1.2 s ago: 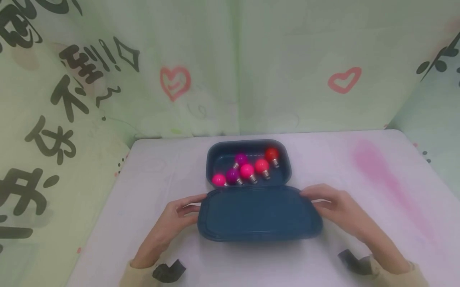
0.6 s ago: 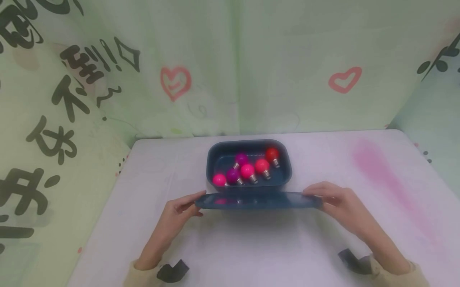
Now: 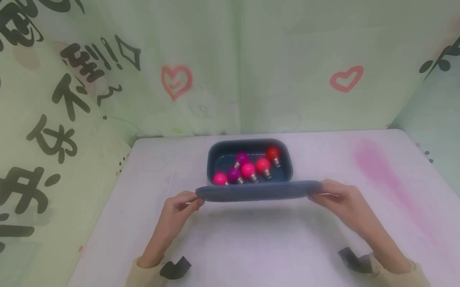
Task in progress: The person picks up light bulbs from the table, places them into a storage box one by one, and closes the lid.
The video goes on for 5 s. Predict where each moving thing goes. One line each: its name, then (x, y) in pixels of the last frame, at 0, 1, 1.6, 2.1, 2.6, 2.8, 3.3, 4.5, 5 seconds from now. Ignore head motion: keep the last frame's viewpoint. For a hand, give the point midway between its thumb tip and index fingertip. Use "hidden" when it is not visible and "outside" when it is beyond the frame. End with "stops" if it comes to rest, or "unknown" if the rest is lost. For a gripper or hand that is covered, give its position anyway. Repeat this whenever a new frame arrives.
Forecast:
dark blue box lid: (259, 191) (254, 183) (253, 186) (253, 186) (251, 180) (251, 178) (249, 171) (250, 162) (250, 162)
left hand: (211, 198) (210, 192) (211, 190) (212, 187) (212, 182) (212, 180) (211, 172) (216, 162) (216, 162)
right hand: (314, 194) (309, 189) (307, 186) (304, 183) (300, 178) (299, 175) (297, 168) (294, 158) (293, 158)

